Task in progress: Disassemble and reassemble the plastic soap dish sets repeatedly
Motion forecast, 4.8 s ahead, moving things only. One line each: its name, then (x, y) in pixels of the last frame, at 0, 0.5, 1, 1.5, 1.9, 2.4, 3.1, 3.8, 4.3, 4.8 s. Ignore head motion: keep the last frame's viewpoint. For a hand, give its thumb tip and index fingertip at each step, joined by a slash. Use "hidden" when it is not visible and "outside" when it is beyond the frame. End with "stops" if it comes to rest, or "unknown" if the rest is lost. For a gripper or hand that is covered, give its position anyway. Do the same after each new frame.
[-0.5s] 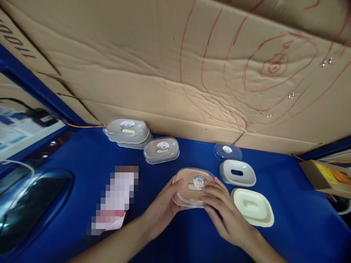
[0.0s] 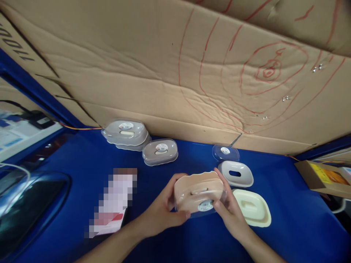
peach soap dish insert: (199, 189) (201, 192) (204, 194) (201, 192) (201, 193) (199, 192) (195, 195) (193, 193) (194, 193) (196, 170)
clear lid with sticker: (200, 200) (204, 207) (208, 207) (204, 201) (204, 201) (200, 193) (196, 194) (194, 191) (194, 191) (196, 168)
cream soap dish base: (199, 191) (202, 193) (205, 194) (201, 193) (202, 193) (197, 191) (194, 195) (192, 193) (193, 192) (195, 170)
left hand: (192, 213)/(190, 180) (194, 228)/(189, 188) (191, 222)/(190, 184) (193, 217)/(189, 184) (193, 216)/(190, 189) (193, 193)/(195, 180) (182, 179)/(195, 188) (181, 178)/(194, 187) (182, 178)/(194, 185) (185, 182)/(181, 165)
right hand: (214, 199)/(216, 170) (217, 209)/(222, 175) (221, 212)/(223, 177) (219, 205)/(218, 176) (220, 200)/(217, 180) (216, 189)/(213, 174) (199, 218)/(199, 188) (199, 218)/(199, 187) (199, 215)/(198, 186) (209, 189)/(207, 182)

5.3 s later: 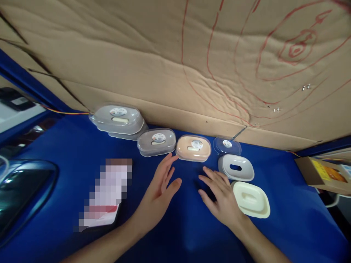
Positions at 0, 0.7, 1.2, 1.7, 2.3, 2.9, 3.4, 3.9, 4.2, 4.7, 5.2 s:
light gray soap dish insert: (236, 167) (236, 167) (236, 167) (236, 167) (221, 170) (195, 186) (193, 188) (193, 191) (194, 194) (193, 202) (199, 194)
clear lid with sticker: (228, 146) (228, 146) (228, 146) (228, 146) (228, 146) (228, 146) (222, 170) (223, 176) (221, 180) (199, 201) (200, 194)
cream soap dish base: (251, 199) (242, 200) (205, 191) (196, 189) (192, 185) (197, 185) (193, 187) (193, 189) (194, 193) hidden hidden
left hand: (182, 176)/(178, 157) (186, 184)/(189, 177) (186, 183)/(187, 175) (187, 182)/(189, 171) (185, 174)/(195, 173) (185, 175)/(194, 173) (181, 173)/(191, 174) (181, 172)/(192, 175) (185, 176)/(195, 178) (187, 181)/(198, 182) (186, 178)/(198, 180)
right hand: (203, 189)/(199, 179) (206, 194)/(212, 197) (199, 215)/(193, 201) (200, 217)/(194, 215) (216, 187)/(217, 175) (204, 203)/(195, 188) (217, 174)/(221, 157) (216, 184)/(219, 161) (212, 193)/(215, 165) (191, 227)/(190, 192) (195, 216)/(191, 193)

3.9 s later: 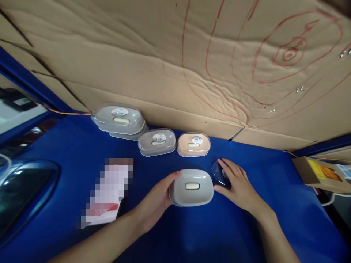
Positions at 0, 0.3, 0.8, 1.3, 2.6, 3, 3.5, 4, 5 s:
light gray soap dish insert: (192, 188) (193, 191) (193, 198) (199, 190) (234, 150) stops
clear lid with sticker: (222, 175) (219, 179) (198, 198) (200, 191) (226, 144) stops
cream soap dish base: (192, 186) (193, 189) hidden hidden (233, 152) stops
gray soap dish insert: (157, 143) (157, 143) (157, 143) (157, 143) (160, 156) (180, 177) (190, 194) (189, 196) (179, 171)
clear lid with sticker: (157, 140) (157, 140) (157, 140) (157, 140) (159, 153) (182, 174) (189, 184) (155, 148) (155, 148)
cream soap dish base: (157, 143) (157, 143) (157, 143) (157, 143) hidden hidden (192, 193) (189, 195) (190, 212)
left hand: (181, 171)/(192, 174) (185, 174)/(195, 176) (187, 179)/(198, 181) (186, 176)/(197, 178) (166, 165)/(162, 157) (177, 190)/(183, 169) (185, 195)/(186, 175) (188, 207)/(194, 176) (179, 186)/(182, 171)
right hand: (215, 183)/(218, 160) (211, 191)/(214, 164) (191, 224)/(189, 190) (194, 214)/(191, 191) (211, 180)/(211, 171) (204, 187)/(201, 171) (197, 213)/(203, 172) (194, 213)/(193, 182) (201, 226)/(196, 208)

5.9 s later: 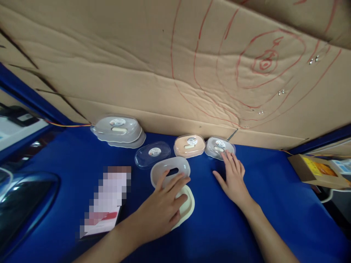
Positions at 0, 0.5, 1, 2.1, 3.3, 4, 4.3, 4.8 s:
peach soap dish insert: (190, 147) (190, 147) (190, 147) (190, 147) (190, 147) (193, 148) (201, 155) (207, 191)
clear lid with sticker: (190, 144) (190, 144) (190, 144) (190, 144) (190, 144) (192, 144) (201, 152) (217, 182)
cream soap dish base: (189, 147) (189, 147) (189, 147) (189, 147) (189, 147) (191, 148) (199, 155) (204, 189)
light gray soap dish insert: (220, 150) (219, 157) (184, 194) (194, 197) (227, 176) (249, 173) stops
clear lid with sticker: (220, 146) (221, 153) (196, 184) (222, 150) stops
cream soap dish base: (219, 150) (220, 156) (194, 189) (197, 195) (248, 200) stops
cream soap dish base: (180, 205) (160, 225) stops
left hand: (180, 209)/(184, 206) (186, 210)/(194, 209) (196, 212)/(184, 168) (195, 220)/(188, 173) (203, 209)/(202, 184) (188, 154)/(188, 139) (197, 163)/(198, 148) (205, 196)/(196, 164)
right hand: (215, 171)/(220, 155) (222, 166)/(229, 151) (209, 205)/(206, 175) (203, 225)/(195, 188) (204, 190)/(199, 172) (204, 197)/(198, 184) (214, 185)/(208, 172) (214, 189)/(212, 168)

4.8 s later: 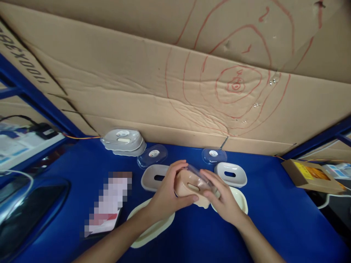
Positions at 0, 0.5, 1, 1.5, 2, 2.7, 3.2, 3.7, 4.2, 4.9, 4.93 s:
peach soap dish insert: (192, 188) (188, 221) (195, 185) (193, 179) (197, 173) stops
clear lid with sticker: (203, 181) (188, 162) (187, 155) stops
cream soap dish base: (192, 189) (188, 220) (189, 203) (198, 224) (193, 218) (203, 206) (206, 205) stops
gray soap dish insert: (157, 178) (157, 178) (157, 178) (157, 178) (157, 178) (157, 178) (157, 178) (157, 178) (157, 178) (143, 221) (142, 224)
cream soap dish base: (150, 223) (150, 223) (150, 223) (150, 223) (156, 214) (157, 215) (164, 221) (165, 219) (156, 220) (136, 242) (137, 242)
left hand: (195, 196)/(186, 167) (187, 241)/(185, 200) (190, 213)/(181, 176) (193, 251)/(201, 220) (175, 190)/(177, 179) (162, 220)/(163, 192) (158, 194)/(161, 173) (159, 188)/(161, 175) (113, 241)/(134, 215) (121, 226)/(135, 215) (125, 225)/(136, 215)
right hand: (203, 190)/(201, 171) (200, 183)/(191, 170) (204, 198)/(197, 183) (202, 193)/(194, 184) (189, 211)/(185, 193) (193, 204)/(186, 189) (174, 237)/(165, 220) (177, 234)/(173, 213) (167, 246)/(169, 239) (149, 235)/(147, 223) (147, 242)/(145, 229)

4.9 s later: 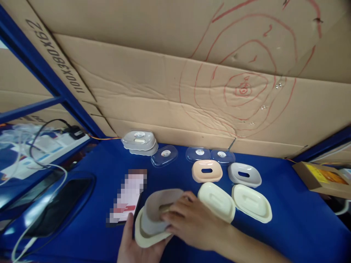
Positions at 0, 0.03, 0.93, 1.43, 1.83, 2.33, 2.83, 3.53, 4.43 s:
peach soap dish insert: (207, 171) (207, 171) (207, 171) (207, 171) (207, 171) (207, 171) (207, 171) (207, 171) (193, 183)
cream soap dish base: (217, 202) (217, 202) (217, 202) (217, 202) (217, 202) (217, 202) (216, 198) (201, 198) (192, 194)
gray soap dish insert: (163, 208) (162, 210) (159, 224) (173, 230) (179, 224) (190, 199) (168, 153) stops
clear lid with sticker: (165, 155) (165, 155) (169, 174) (173, 224) (179, 222) (191, 197) (168, 150) stops
cream soap dish base: (155, 228) (156, 228) (159, 223) (172, 235) (181, 221) (190, 197) (168, 153) stops
left hand: (141, 215)/(152, 205) (144, 214)/(154, 205) (147, 219)/(154, 202) (163, 207)/(174, 201) (167, 211)/(177, 201) (188, 180)/(192, 174) (161, 159)/(156, 153) (191, 198)/(194, 181) (188, 193)/(181, 165)
right hand: (166, 223)/(164, 213) (165, 229)/(163, 217) (164, 185)/(159, 170) (172, 250)/(159, 206) (173, 256)/(168, 219) (185, 222)/(191, 188) (192, 205)/(194, 207) (203, 196)/(194, 188) (201, 200)/(193, 186)

